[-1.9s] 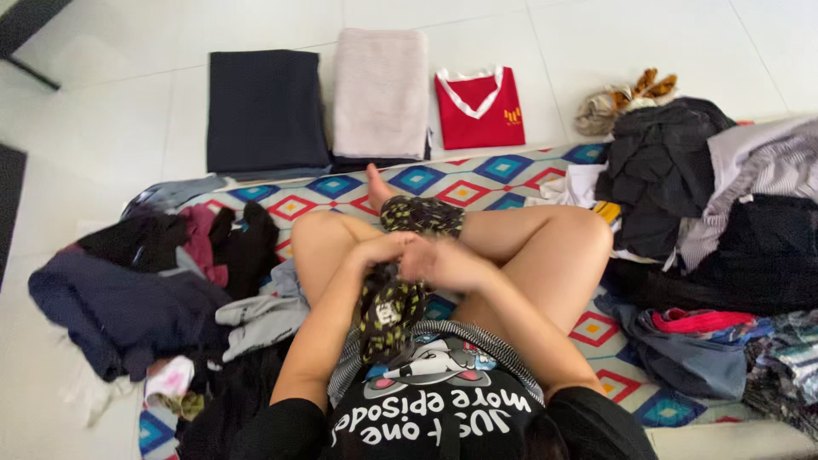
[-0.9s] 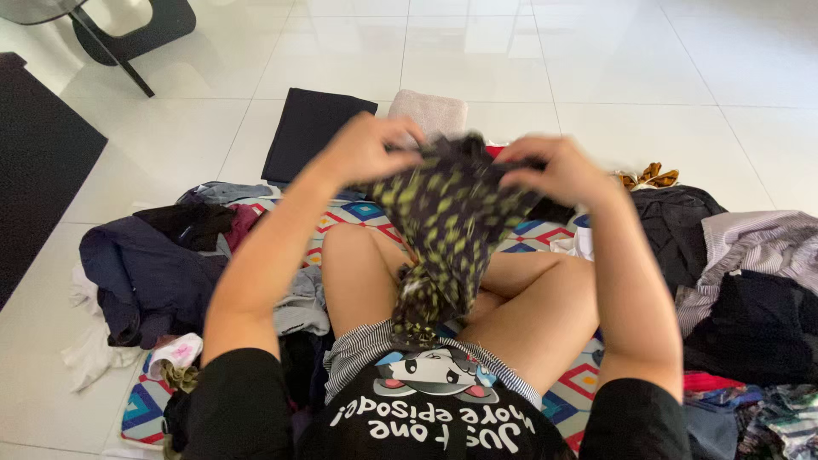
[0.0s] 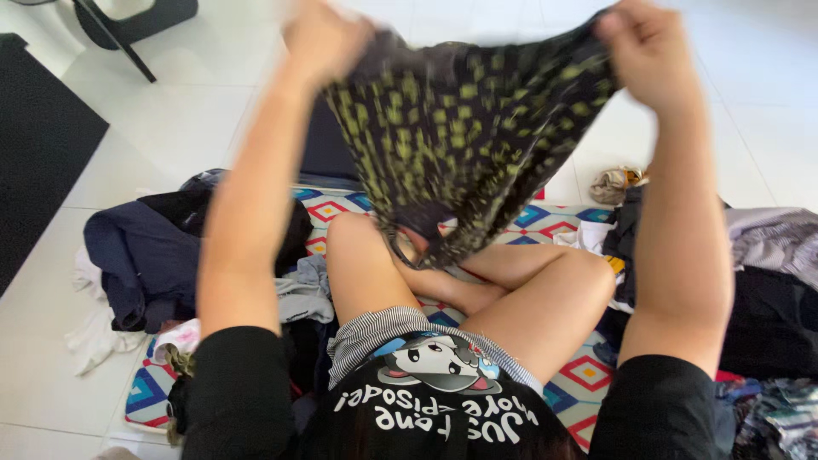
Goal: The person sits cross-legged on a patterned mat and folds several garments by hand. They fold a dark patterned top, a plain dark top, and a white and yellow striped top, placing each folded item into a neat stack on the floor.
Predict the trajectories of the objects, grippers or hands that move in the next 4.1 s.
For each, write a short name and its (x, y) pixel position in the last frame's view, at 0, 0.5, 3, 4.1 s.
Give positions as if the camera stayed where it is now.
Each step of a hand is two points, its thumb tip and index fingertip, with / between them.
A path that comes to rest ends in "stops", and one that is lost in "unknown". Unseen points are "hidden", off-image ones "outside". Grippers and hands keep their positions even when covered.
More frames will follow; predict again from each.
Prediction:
dark tank top with yellow palm print: (458, 134) (442, 178) (298, 95) (453, 296)
right hand: (603, 26)/(604, 44) (577, 187)/(576, 179) (576, 22)/(572, 26) (570, 263)/(581, 257)

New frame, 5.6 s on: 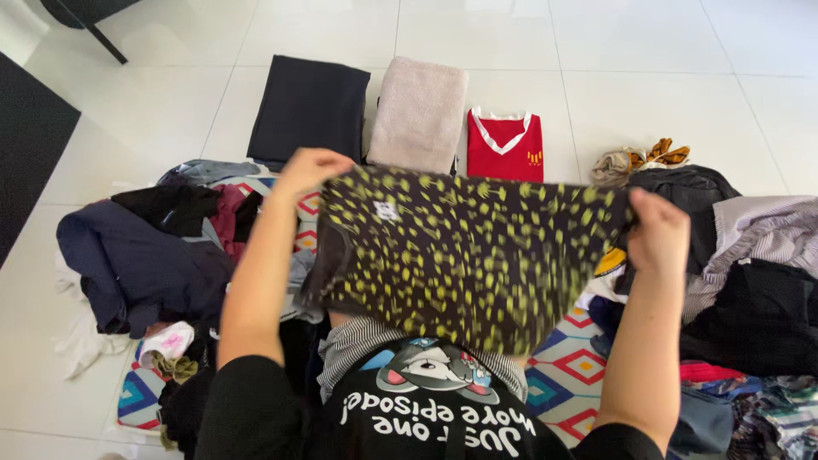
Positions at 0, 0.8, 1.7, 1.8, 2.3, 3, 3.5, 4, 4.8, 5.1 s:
dark tank top with yellow palm print: (467, 256) (416, 153) (446, 266) (444, 267) (444, 266) (445, 267) (437, 270) (431, 272) (441, 271) (439, 274)
left hand: (348, 167)/(350, 164) (232, 91)/(219, 84) (359, 306)/(345, 301) (370, 299)/(356, 295) (378, 277)/(369, 275) (295, 297)/(296, 306) (288, 286)/(275, 286) (250, 320)/(245, 304) (382, 284)/(378, 283) (371, 281)/(370, 265)
right hand: (636, 195)/(634, 198) (609, 53)/(617, 48) (559, 317)/(570, 306) (563, 300)/(574, 291) (587, 282)/(590, 285) (560, 278)/(571, 277) (559, 270)/(562, 283) (567, 286)/(575, 310) (542, 288)/(565, 273) (545, 284)/(575, 273)

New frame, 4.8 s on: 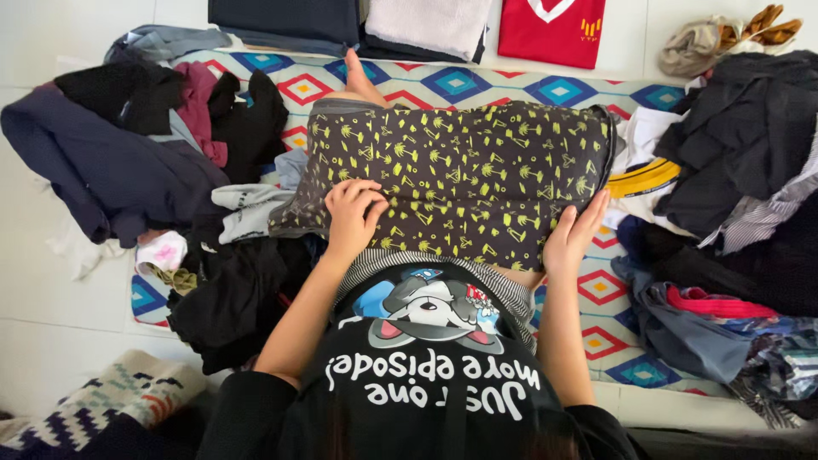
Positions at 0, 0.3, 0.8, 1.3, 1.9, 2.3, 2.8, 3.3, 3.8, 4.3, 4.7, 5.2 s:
dark tank top with yellow palm print: (454, 183) (451, 187) (440, 186) (440, 183) (430, 178) (426, 179) (427, 172) (443, 191) (456, 188) (461, 168) (464, 180) (455, 193)
left hand: (385, 204)/(380, 203) (372, 201)/(370, 183) (320, 122)/(315, 102) (302, 126)/(300, 122) (261, 107)/(258, 109) (254, 103)/(252, 107) (260, 111)/(255, 115) (284, 136)/(262, 127) (410, 122)/(394, 110) (397, 69)/(392, 69) (368, 134)/(368, 122) (375, 123)/(370, 122)
right hand: (571, 210)/(602, 193) (576, 204)/(614, 192) (555, 143)/(598, 116) (377, 113)/(373, 97) (394, 110)/(400, 112) (402, 124)/(391, 113) (400, 76)/(410, 76) (440, 101)/(448, 79) (566, 114)/(594, 120) (603, 77)/(608, 74) (650, 163)/(652, 162) (621, 167)/(628, 173)

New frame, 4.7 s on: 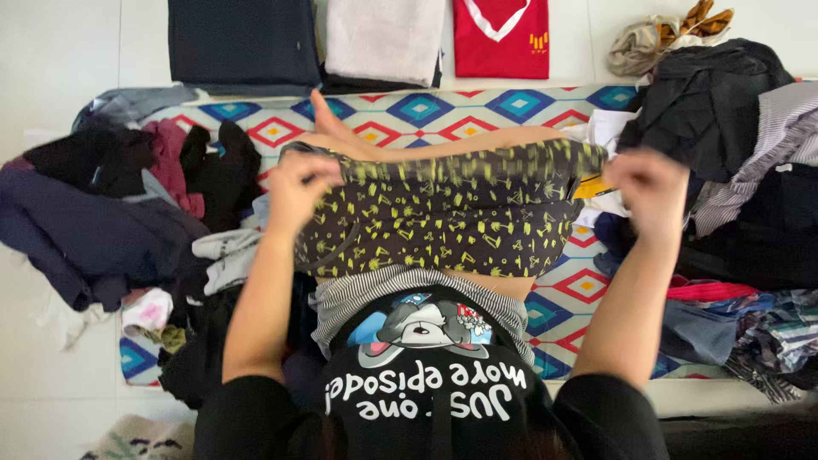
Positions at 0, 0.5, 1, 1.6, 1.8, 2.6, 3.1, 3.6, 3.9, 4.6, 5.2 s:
dark tank top with yellow palm print: (437, 211) (432, 223) (436, 220) (433, 215) (427, 178) (393, 187) (404, 168) (377, 188) (366, 193) (351, 199) (351, 199)
left hand: (336, 181)/(335, 170) (343, 169)/(338, 168) (361, 163)/(358, 164) (343, 164)/(339, 161) (318, 160)/(309, 145) (348, 220)/(340, 186) (410, 196)/(402, 161) (471, 169)/(462, 140) (441, 152)/(437, 140) (412, 149)/(414, 146) (432, 164)/(421, 137)
right hand: (612, 176)/(614, 174) (588, 178)/(597, 182) (597, 166)/(602, 173) (576, 197)/(572, 179) (548, 123)/(546, 103) (472, 126)/(468, 112) (499, 105)/(493, 96) (482, 127)/(487, 120) (463, 128)/(469, 110) (455, 135)/(457, 133) (445, 144)/(452, 149)

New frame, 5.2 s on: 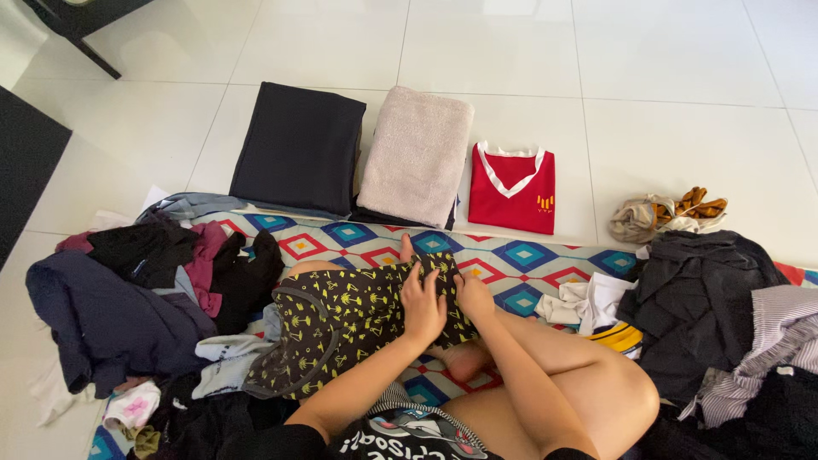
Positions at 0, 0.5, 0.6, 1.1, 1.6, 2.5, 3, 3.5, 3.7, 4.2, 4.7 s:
dark tank top with yellow palm print: (360, 314) (360, 312) (360, 311) (361, 312) (360, 312) (376, 308) (376, 310) (371, 297) (369, 298) (402, 315) (405, 309)
left hand: (441, 296)/(434, 271) (448, 297)/(436, 272) (449, 298)/(436, 271) (453, 301)/(443, 270) (469, 328)/(435, 275) (489, 329)/(452, 268) (487, 326)/(450, 271) (475, 258)/(460, 248) (469, 259)/(453, 250) (479, 245)/(470, 247) (467, 248)/(467, 236)
right hand: (457, 276)/(464, 280) (455, 273)/(462, 278) (455, 272)/(462, 275) (446, 281)/(447, 266) (447, 310)/(446, 262) (481, 310)/(470, 255) (482, 312)/(478, 274) (493, 317)/(485, 282) (493, 318)/(487, 285) (497, 316)/(491, 306) (492, 308)/(499, 299)

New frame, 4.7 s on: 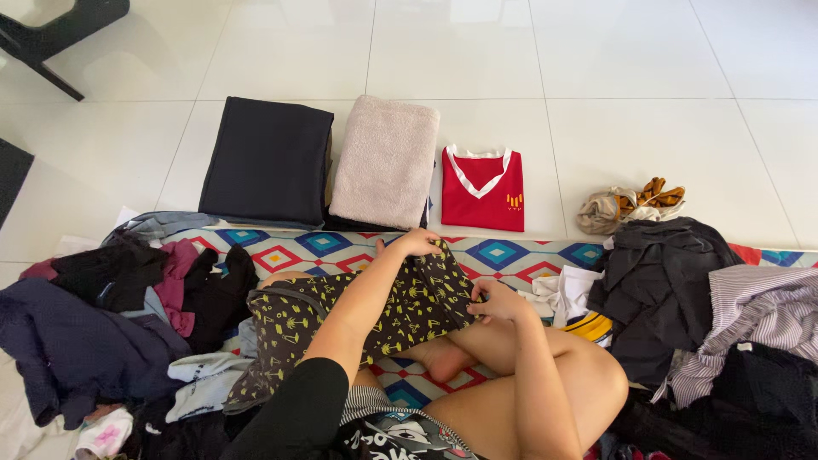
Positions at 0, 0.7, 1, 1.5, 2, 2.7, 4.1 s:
dark tank top with yellow palm print: (383, 317) (387, 315) (387, 314) (386, 310) (391, 302) (396, 301) (407, 309)
left hand: (443, 253)/(443, 240) (437, 251)/(441, 238) (439, 247)/(440, 237) (433, 243)/(443, 234) (436, 231)/(444, 220) (439, 229)/(443, 211) (459, 221)/(460, 211)
right hand: (469, 311)/(476, 302) (471, 310)/(476, 300) (472, 312)/(470, 305) (471, 310)/(459, 304) (466, 302)/(470, 292) (474, 301)/(479, 282) (501, 302)/(524, 278)

